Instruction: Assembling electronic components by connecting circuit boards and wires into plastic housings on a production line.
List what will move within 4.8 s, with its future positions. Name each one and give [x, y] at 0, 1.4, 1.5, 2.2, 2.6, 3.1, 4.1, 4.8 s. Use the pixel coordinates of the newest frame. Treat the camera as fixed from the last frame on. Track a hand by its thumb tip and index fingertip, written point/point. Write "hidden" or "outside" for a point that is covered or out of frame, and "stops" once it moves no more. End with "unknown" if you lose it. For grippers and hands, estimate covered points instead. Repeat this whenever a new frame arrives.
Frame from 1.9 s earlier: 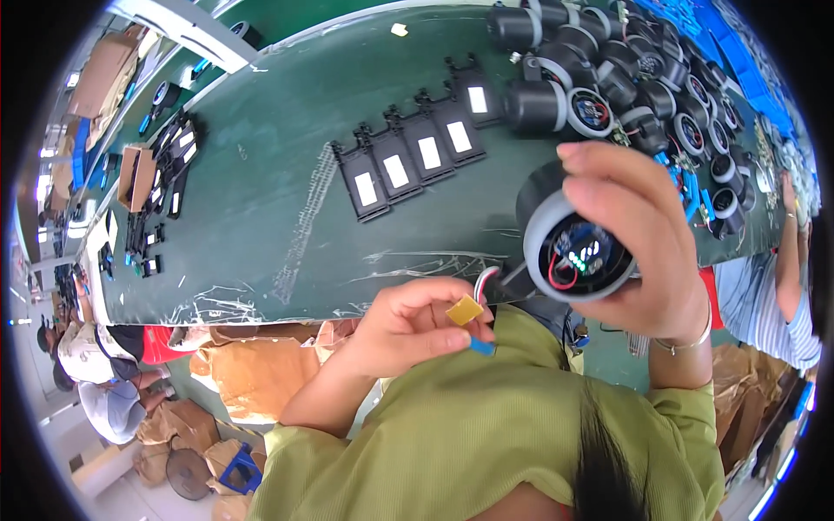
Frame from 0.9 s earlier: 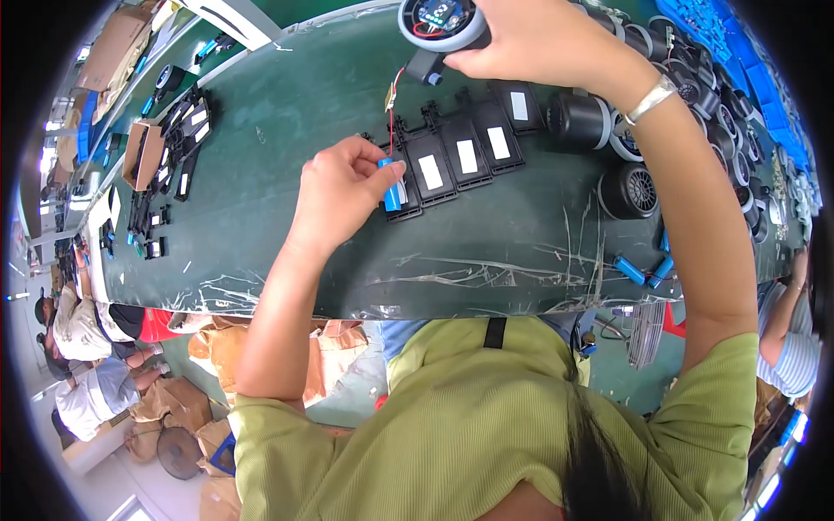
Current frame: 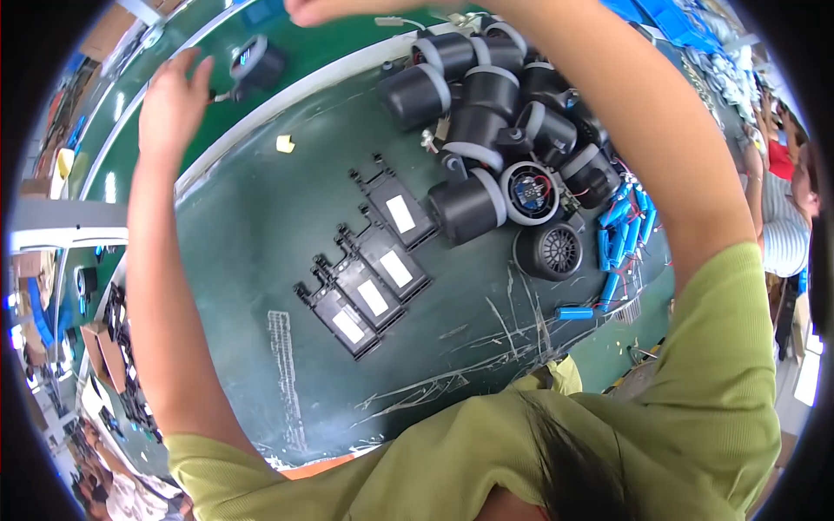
black fan head with grey rim and wired circuit board: [467, 206] [516, 370] [518, 369] [529, 387] [534, 397] [536, 399] [563, 413] [529, 440]
blue cylindrical battery: [609, 289] [609, 289] [609, 289] [586, 368] [595, 377] [593, 425] [561, 443] [375, 434]
left hand: [206, 61]/[197, 53] [494, 385]/[490, 362] [493, 387]/[489, 365] [520, 368]/[521, 348] [531, 375]/[530, 357] [530, 376]/[538, 374] [501, 514]/[501, 467] [359, 383]/[350, 364]
right hand: [304, 33]/[332, 12] [648, 303]/[652, 296] [638, 306]/[642, 297] [585, 348]/[580, 340] [555, 368]/[554, 362] [554, 389]/[561, 388] [547, 459]/[567, 373] [506, 435]/[517, 431]

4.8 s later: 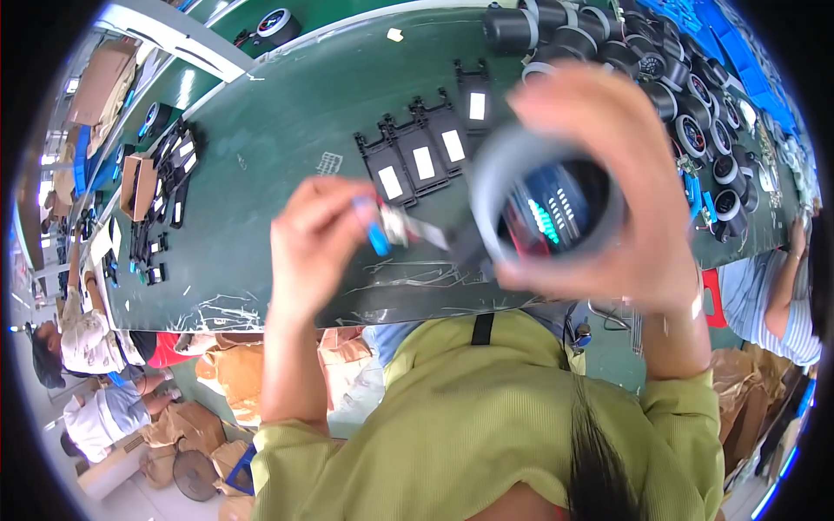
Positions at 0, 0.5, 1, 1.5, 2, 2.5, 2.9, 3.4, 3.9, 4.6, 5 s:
black fan head with grey rim and wired circuit board: [541, 202] [446, 56] outside stops
black fan head with grey rim and wired circuit board: [602, 173] [602, 173] [602, 173] [602, 173] [552, 234] [517, 231] [527, 247] [538, 256] [549, 271] [566, 274] [570, 260]
blue cylindrical battery: [374, 232] [382, 174] [279, 27] outside stops
blue cylindrical battery: [625, 242] [625, 242] [625, 242] [625, 242] [623, 257] [616, 252] [612, 252] hidden hidden hidden hidden
black plastic cover with white pad: [387, 175] [397, 187] [289, 24] outside outside outside outside outside outside hidden hidden
left hand: [375, 213]/[373, 195] [388, 164]/[373, 161] [290, 6]/outside [593, 169]/[601, 149] [564, 209]/[550, 188] [562, 182]/[534, 168] [567, 182]/[552, 171] [559, 179]/[560, 182] [574, 208]/[577, 204] [571, 234]/[577, 225] [566, 224]/[574, 213]
right hand: [514, 251]/[524, 109] [447, 91]/[425, 16] outside [639, 239]/[647, 238] [597, 245]/[618, 237] [616, 222]/[611, 219] [585, 251]/[601, 216] [582, 242]/[587, 231] [601, 222]/[598, 220] [594, 230]/[593, 233] [592, 224]/[586, 224]

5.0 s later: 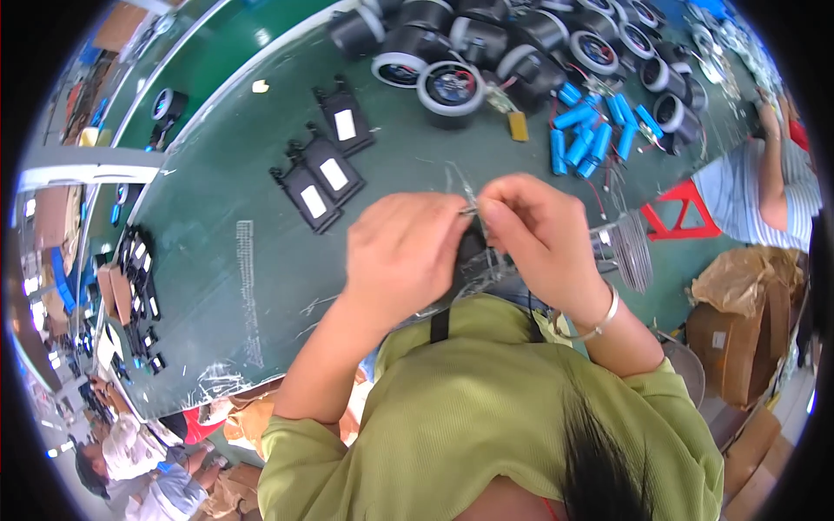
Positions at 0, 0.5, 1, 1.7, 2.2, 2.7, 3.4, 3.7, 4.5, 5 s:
black fan head with grey rim and wired circuit board: [465, 260] [493, 288] [497, 262] [490, 258] [493, 301] [555, 178] [302, 74] [288, 94] [230, 38] [230, 38]
black fan head with grey rim and wired circuit board: [451, 91] [451, 91] [451, 91] [451, 91] [451, 91] [451, 91] [451, 91] [451, 91] [451, 91] [447, 184]
blue cylindrical battery: hidden [517, 285] [495, 272] [430, 237] [387, 301] [368, 351] [299, 218] [300, 211] [230, 142] [185, 94]
black plastic cover with white pad: [310, 198] [310, 198] [310, 198] [310, 198] [310, 198] [310, 198] [310, 198] [317, 214] [245, 143] [193, 87]
left hand: [455, 222]/[454, 210] [496, 248]/[484, 216] [498, 234]/[489, 216] [462, 254]/[466, 218] [435, 397]/[371, 283] [411, 352]/[421, 317] [310, 189]/[307, 188] [312, 191]/[303, 185] [246, 61]/[246, 45] [437, 174]/[437, 153]
right hand: [483, 211]/[480, 212] [529, 217]/[513, 206] [528, 201]/[520, 193] [492, 288]/[510, 201] [490, 354]/[495, 317] [533, 247]/[583, 168] [331, 105]/[275, 55] [316, 107]/[251, 82] [416, 56]/[411, 28] [468, 242]/[445, 218]

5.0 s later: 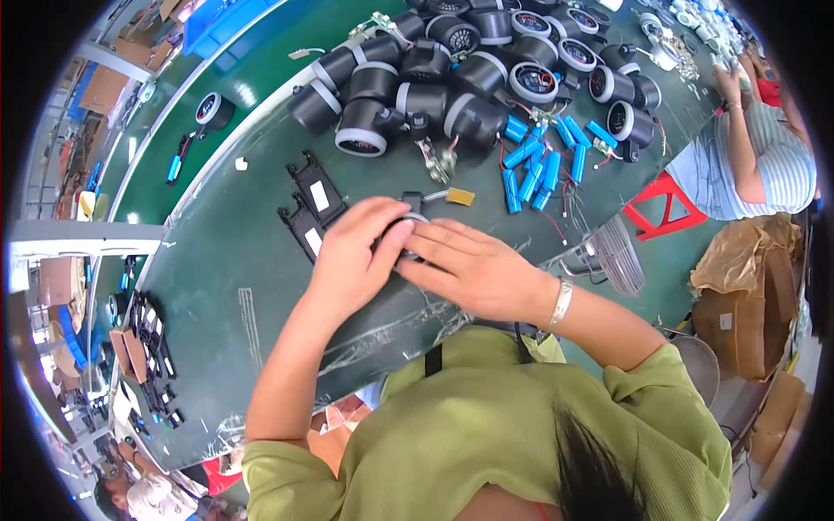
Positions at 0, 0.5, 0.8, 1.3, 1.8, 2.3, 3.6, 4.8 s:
black fan head with grey rim and wired circuit board: [407, 234] [402, 275] [385, 326] [388, 338] [398, 333] [399, 335] [404, 336] [487, 393]
blue cylindrical battery: [542, 197] [540, 200] [541, 182] [456, 217] [457, 259] hidden [446, 269] [419, 312]
left hand: [398, 226]/[396, 206] [441, 234]/[438, 219] [411, 255]/[408, 243] [373, 254]/[387, 245] [381, 268]/[381, 236] [394, 275]/[387, 245] [390, 279]/[384, 244] [434, 320]/[385, 276]
right hand: [436, 282]/[410, 264] [548, 208]/[546, 199] [526, 184]/[535, 172] [466, 199]/[457, 199] [416, 257]/[408, 253] [418, 266]/[422, 267] [417, 263]/[411, 257] [473, 401]/[464, 371]

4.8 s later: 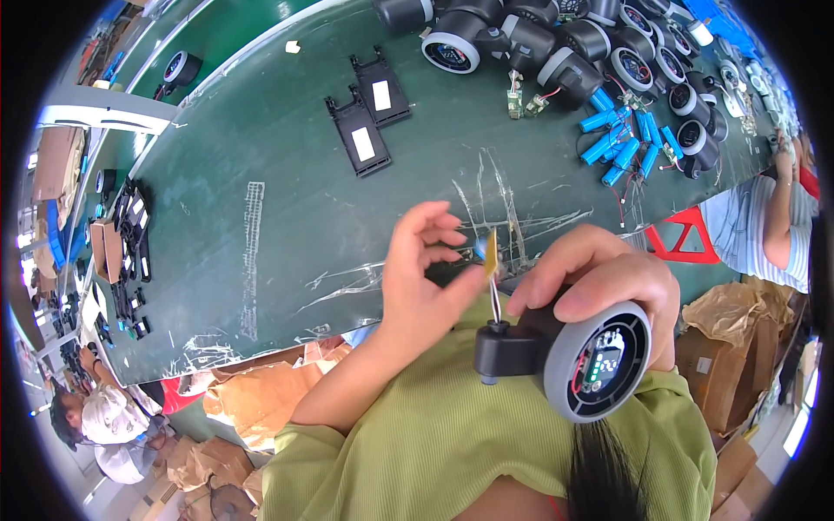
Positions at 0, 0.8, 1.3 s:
black fan head with grey rim and wired circuit board: [584, 354] [429, 44] outside
blue cylindrical battery: [480, 250] [371, 148] [221, 45]
black plastic cover with white pad: [361, 139] [383, 153] [226, 35]
left hand: [484, 265]/[443, 202] [370, 120]/[352, 125] [223, 17]/[211, 23]
right hand: [559, 362]/[567, 323] [422, 77]/[407, 22] outside

